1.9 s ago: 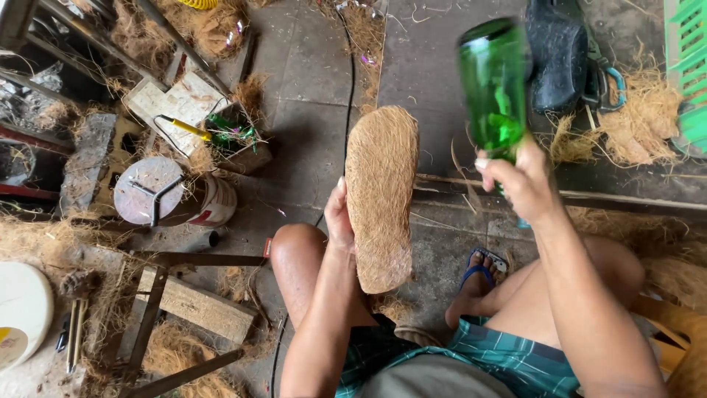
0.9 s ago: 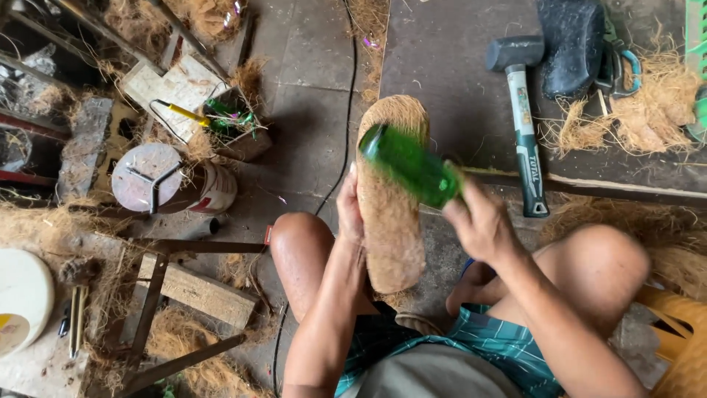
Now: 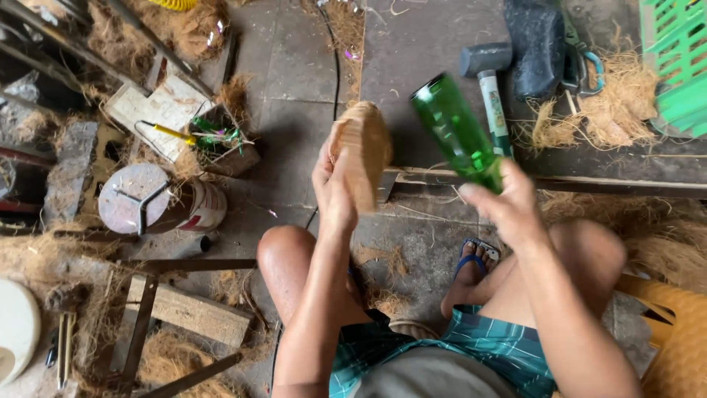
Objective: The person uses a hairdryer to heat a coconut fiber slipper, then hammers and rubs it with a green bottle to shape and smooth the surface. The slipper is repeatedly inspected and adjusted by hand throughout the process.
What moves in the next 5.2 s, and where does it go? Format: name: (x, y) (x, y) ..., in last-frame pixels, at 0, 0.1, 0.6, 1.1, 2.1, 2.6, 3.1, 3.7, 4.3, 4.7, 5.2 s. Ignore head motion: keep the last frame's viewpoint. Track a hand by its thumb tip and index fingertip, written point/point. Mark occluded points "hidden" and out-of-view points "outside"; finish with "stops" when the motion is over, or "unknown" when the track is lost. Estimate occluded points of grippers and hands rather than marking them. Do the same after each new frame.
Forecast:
coconut fiber slipper: (361, 155) (400, 152) (427, 114) (419, 112) (419, 112) (419, 112) (375, 116) (401, 124) (385, 139) (369, 151) (362, 174)
green glass bottle: (458, 133) (506, 97) (600, 69) (602, 76) (602, 76) (595, 72) (648, 75) (476, 122) (462, 122) (464, 107) (427, 143)
left hand: (347, 152)/(344, 123) (353, 140)/(356, 108) (420, 117)/(407, 61) (503, 222)/(499, 165) (407, 118)/(385, 100) (413, 94)/(428, 96) (380, 94)/(375, 95) (413, 100)/(425, 105) (368, 122)/(396, 112) (347, 133)/(376, 123) (334, 157)/(369, 143)
right hand: (460, 185)/(473, 172) (508, 146)/(513, 145) (600, 101)/(621, 99) (633, 204)/(542, 141) (603, 132)/(625, 105) (581, 126)/(626, 58) (638, 131)/(692, 79) (462, 165)/(474, 141) (451, 179)/(498, 119) (461, 166)/(502, 110) (437, 200)/(475, 135)

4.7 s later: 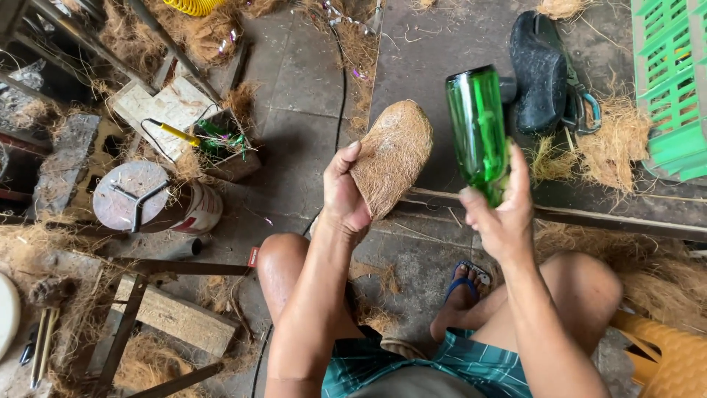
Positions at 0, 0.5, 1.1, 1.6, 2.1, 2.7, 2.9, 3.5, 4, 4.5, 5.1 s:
coconut fiber slipper: (384, 166) (375, 188) (373, 194) (365, 199) (365, 203) (361, 205) (367, 201) (380, 196) (386, 198) (372, 201) (381, 208)
green glass bottle: (479, 133) (441, 163) (461, 151) (422, 170) (434, 167) (403, 179) (435, 175) (468, 162) (456, 162) (445, 168) (477, 143)
left hand: (360, 148)/(388, 140) (346, 169)/(379, 159) (343, 185)/(376, 168) (336, 183)/(382, 159) (326, 180)/(383, 161) (308, 176)/(381, 154) (309, 185)/(356, 166) (315, 193)/(373, 157) (328, 191)/(394, 154) (323, 190)/(384, 158) (344, 205)/(393, 168)
right hand: (469, 188)/(511, 138) (444, 219)/(484, 160) (487, 200)/(493, 157) (433, 236)/(454, 195) (442, 221)/(477, 162) (425, 242)/(421, 216) (437, 237)/(470, 181) (487, 211)/(485, 175) (464, 223)/(494, 173) (450, 231)/(484, 180) (517, 193)/(514, 151)

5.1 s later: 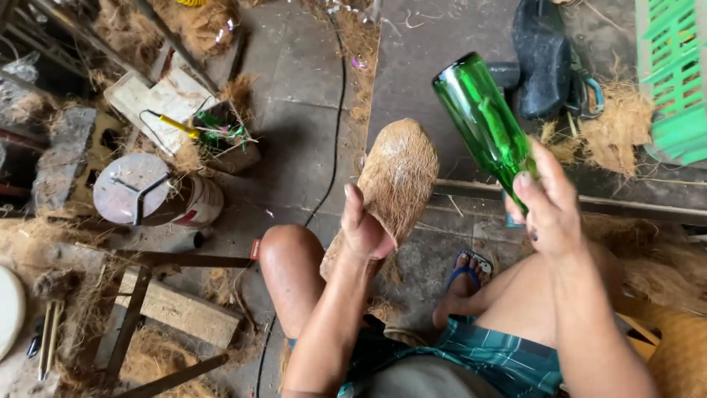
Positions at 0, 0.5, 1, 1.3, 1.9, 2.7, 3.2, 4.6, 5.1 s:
coconut fiber slipper: (390, 190) (388, 194) (392, 199) (372, 195) (374, 196) (371, 177) (384, 175) (348, 197) (353, 195)
green glass bottle: (486, 124) (454, 149) (498, 117) (460, 143) (423, 163) (449, 146) (443, 145) (392, 191) (425, 141)
left hand: (350, 190)/(398, 153) (352, 184)/(400, 158) (354, 187)/(408, 162) (387, 214)/(394, 192) (322, 172)/(384, 150) (304, 177)/(363, 137) (321, 176)/(373, 138) (394, 224)/(385, 228) (394, 215)/(384, 211)
right hand: (524, 175)/(521, 134) (475, 212)/(494, 153) (508, 184)/(539, 122) (491, 204)/(503, 139) (447, 218)/(461, 166) (461, 208)/(474, 163) (443, 208)/(480, 157) (440, 241)/(432, 185) (452, 196)/(458, 142)

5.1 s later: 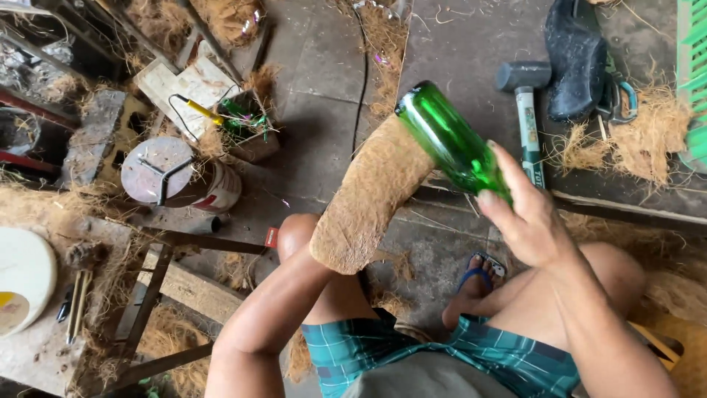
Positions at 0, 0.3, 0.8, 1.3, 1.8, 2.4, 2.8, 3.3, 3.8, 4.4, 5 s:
coconut fiber slipper: (373, 193) (382, 195) (396, 180) (384, 196) (413, 200) (402, 214) (402, 217) (405, 223) (391, 207) (402, 189) (411, 178)
green glass bottle: (455, 144) (396, 195) (406, 181) (509, 102) (497, 93) (459, 148) (480, 142) (469, 152) (471, 127) (412, 193) (482, 117)
left hand: (413, 216)/(403, 211) (389, 219)/(381, 208) (385, 228)/(378, 207) (445, 229)/(427, 183) (396, 213)/(421, 179) (362, 199)/(396, 174) (348, 205)/(395, 182) (356, 207)/(416, 186) (341, 175)/(395, 162) (341, 174)/(379, 156) (335, 164)/(406, 153)
right hand: (480, 199)/(489, 146) (445, 237)/(440, 188) (435, 229)/(436, 182) (554, 141)/(537, 142) (509, 154)/(509, 125) (485, 198)/(493, 160) (514, 191)/(504, 176) (525, 191)/(508, 168) (510, 176)/(504, 139) (441, 255)/(440, 218) (440, 170)/(458, 149)

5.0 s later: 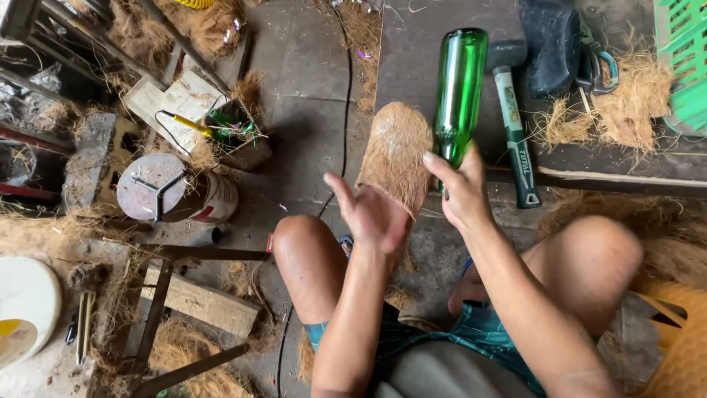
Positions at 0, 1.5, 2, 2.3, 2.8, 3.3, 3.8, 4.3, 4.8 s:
coconut fiber slipper: (393, 168) (391, 157) (408, 157) (424, 162) (422, 169) (408, 184) (383, 178) (368, 180) (413, 155)
green glass bottle: (458, 99) (430, 174) (452, 138) (449, 173) (485, 145) (438, 187) (434, 186) (430, 175) (536, 40)
left hand: (314, 161)/(388, 144) (334, 174)/(384, 139) (345, 166)/(420, 150) (339, 165)/(416, 154) (386, 133)/(426, 140) (367, 175)/(429, 178) (440, 215)/(415, 226) (407, 246)/(403, 238) (407, 262)/(409, 245)
right hand: (422, 156)/(439, 134) (434, 234)/(450, 190) (461, 205)/(479, 152) (462, 231)/(484, 169) (526, 189)/(521, 148) (462, 240)/(480, 170) (472, 241)/(458, 190) (461, 220)/(474, 150) (469, 101)/(493, 97)

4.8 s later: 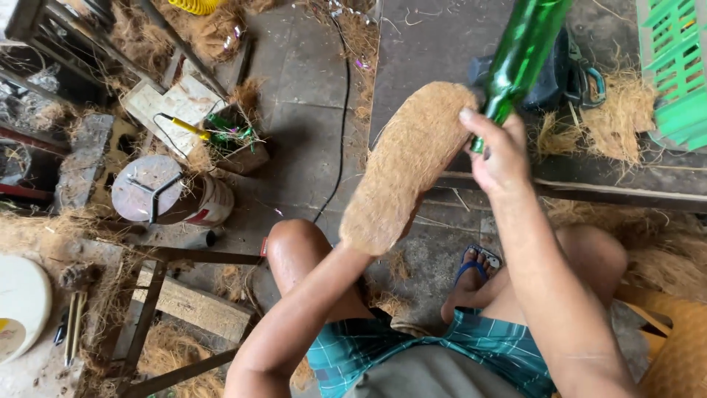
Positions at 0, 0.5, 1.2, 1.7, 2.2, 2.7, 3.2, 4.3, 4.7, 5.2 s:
coconut fiber slipper: (407, 164) (427, 108) (350, 138) (342, 143) (353, 141) (376, 130) (374, 126) (372, 115) (370, 115) (355, 114)
green glass bottle: (523, 57) (491, 47) (475, 99) (621, 64) (627, 70) (616, 73) (605, 78) stops
rubber mallet: (500, 121) (500, 121) (500, 121) (500, 121) (500, 121) (500, 121) (498, 112) (445, 144) (456, 135) (439, 131)
left hand: (399, 268)/(401, 252) (465, 166)/(388, 73) (298, 150)/(295, 123) (276, 120)/(311, 95) (293, 119)/(326, 97) (308, 100)/(330, 91) (332, 84)/(319, 82) (339, 75)/(325, 66) (335, 76)/(322, 65) (319, 76)/(305, 65)
right hand: (460, 113)/(483, 109) (440, 101)/(488, 51) (481, 143)/(502, 133) (607, 103)/(626, 98) (625, 98)/(650, 97) (605, 105)/(654, 86) (494, 138)/(510, 120) (461, 156)/(462, 146) (459, 147)/(463, 144) (451, 142)/(451, 133)

